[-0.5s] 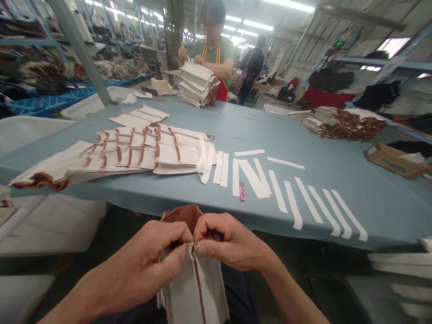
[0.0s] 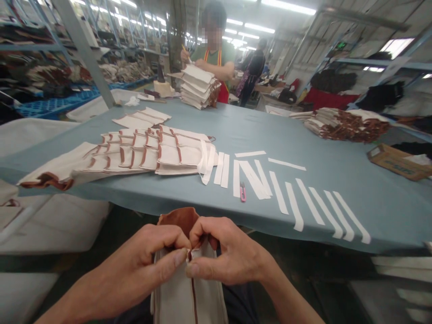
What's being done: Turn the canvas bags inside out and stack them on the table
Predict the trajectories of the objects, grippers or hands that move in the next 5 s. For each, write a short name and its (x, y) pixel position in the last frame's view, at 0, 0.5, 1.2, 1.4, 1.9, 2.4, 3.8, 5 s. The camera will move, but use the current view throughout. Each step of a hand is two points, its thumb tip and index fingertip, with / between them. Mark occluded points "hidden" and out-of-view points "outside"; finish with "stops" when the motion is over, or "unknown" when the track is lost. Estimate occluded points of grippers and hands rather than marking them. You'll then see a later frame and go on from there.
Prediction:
cream canvas bag with brown lining: (188, 281) (181, 284) (174, 285) (178, 288) (191, 285) (190, 288) (170, 293) (184, 279)
left hand: (184, 250)/(174, 274) (176, 252)/(167, 277) (157, 253)/(151, 276) (162, 250)/(164, 270) (155, 255)/(183, 262) (171, 271)/(175, 287) (162, 278)/(143, 294) unknown
right hand: (176, 281)/(194, 255) (182, 264)/(188, 261) (176, 261)/(177, 264) (183, 259)/(184, 263) (178, 272)/(191, 265) (185, 266)/(191, 279) (156, 293)/(182, 278) (184, 290)/(211, 270)

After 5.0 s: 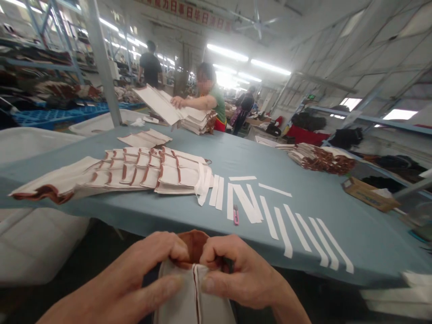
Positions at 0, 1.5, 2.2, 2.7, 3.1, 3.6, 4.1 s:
cream canvas bag with brown lining: (192, 288) (192, 292) (177, 295) (181, 296) (186, 290) (179, 292) (178, 299)
right hand: (194, 295)/(214, 282) (189, 270)/(208, 267) (183, 280)/(192, 281) (191, 278)/(196, 277) (182, 268)/(193, 270) (184, 291)/(190, 292) (187, 287)/(190, 293)

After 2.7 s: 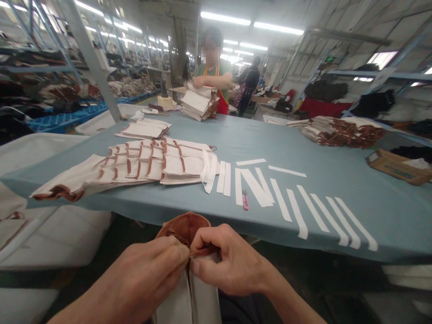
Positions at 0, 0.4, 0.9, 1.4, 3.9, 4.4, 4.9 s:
cream canvas bag with brown lining: (188, 286) (192, 281) (185, 284) (184, 290) hidden hidden (178, 252)
small white cloth: (209, 169) (209, 169) (209, 169) (209, 169) (186, 168) (191, 194) (184, 215)
right hand: (197, 268)/(202, 268) (186, 260)/(199, 260) (190, 282)/(196, 284) (192, 279)/(195, 285) (186, 185)/(190, 187) (190, 209)/(192, 214) (202, 247)/(208, 244)

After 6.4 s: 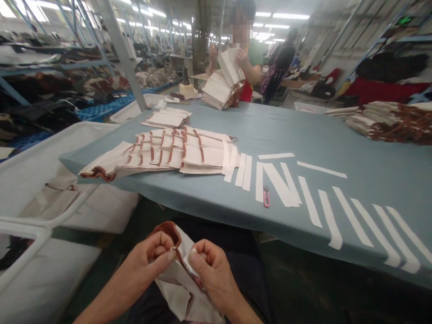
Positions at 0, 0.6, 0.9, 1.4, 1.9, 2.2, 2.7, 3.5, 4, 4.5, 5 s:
cream canvas bag with brown lining: (184, 283) (191, 257) (201, 246) (200, 253) (198, 251) (188, 241) (201, 256) (208, 274) (204, 276) (206, 280) (208, 286)
small white cloth: (192, 261) (210, 262) (212, 236) (208, 236) (215, 241) (219, 242) (211, 258) (201, 294) (194, 298) (199, 304) (200, 303)
left hand: (180, 252)/(167, 263) (188, 222)/(192, 238) (203, 219)/(207, 241) (205, 222)/(205, 242) (198, 225)/(201, 246) (206, 239)/(207, 243) (205, 239)/(203, 248) (194, 256)/(191, 265) (195, 261)/(189, 276) (201, 270)/(188, 285) (203, 264)/(184, 273)
right hand: (189, 254)/(193, 264) (208, 254)/(210, 265) (214, 229)/(213, 240) (211, 226)/(206, 234) (208, 228)/(207, 242) (209, 228)/(208, 237) (198, 235)/(209, 241) (205, 251)/(198, 243) (199, 253)/(205, 266) (208, 259)/(216, 285) (213, 253)/(212, 269)

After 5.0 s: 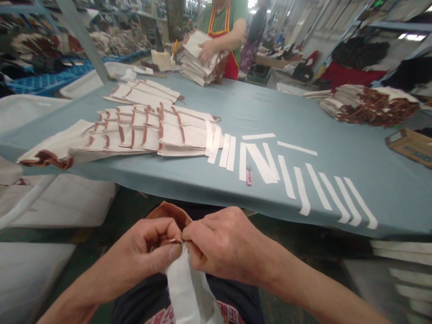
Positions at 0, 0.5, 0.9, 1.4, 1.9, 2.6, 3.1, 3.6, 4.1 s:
cream canvas bag with brown lining: (189, 265) (184, 268) (183, 270) (173, 267) (171, 274) (167, 271) (160, 271) (168, 269) (163, 273)
small white cloth: (181, 283) (170, 283) (174, 285) (175, 295) (178, 306) (179, 311) (168, 311) (177, 308) (168, 311)
left hand: (183, 245)/(163, 257) (184, 246)/(159, 255) (183, 237)/(166, 256) (163, 248)/(163, 277) (173, 261)/(148, 285) (168, 278)/(167, 297) (165, 261)/(152, 290) (149, 289)/(175, 273) (170, 271)/(149, 295)
right hand: (193, 233)/(193, 249) (192, 247)/(192, 255) (190, 240)/(194, 249) (183, 269)/(187, 271) (185, 269)/(191, 280) (160, 287)/(201, 283) (164, 302)/(190, 287) (157, 289)/(189, 278) (157, 284)/(189, 278)

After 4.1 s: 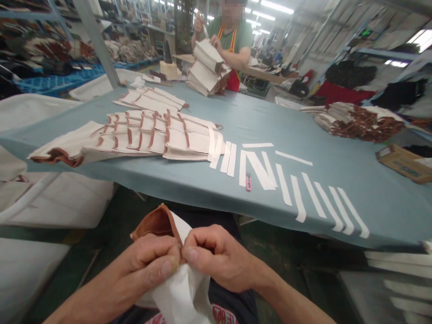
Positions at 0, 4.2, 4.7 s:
stack of cream canvas bags: (67, 145) hidden outside
cream canvas bag with brown lining: hidden (115, 141) (136, 163)
right hand: (171, 268)/(196, 268) (115, 170)/(118, 152) unknown

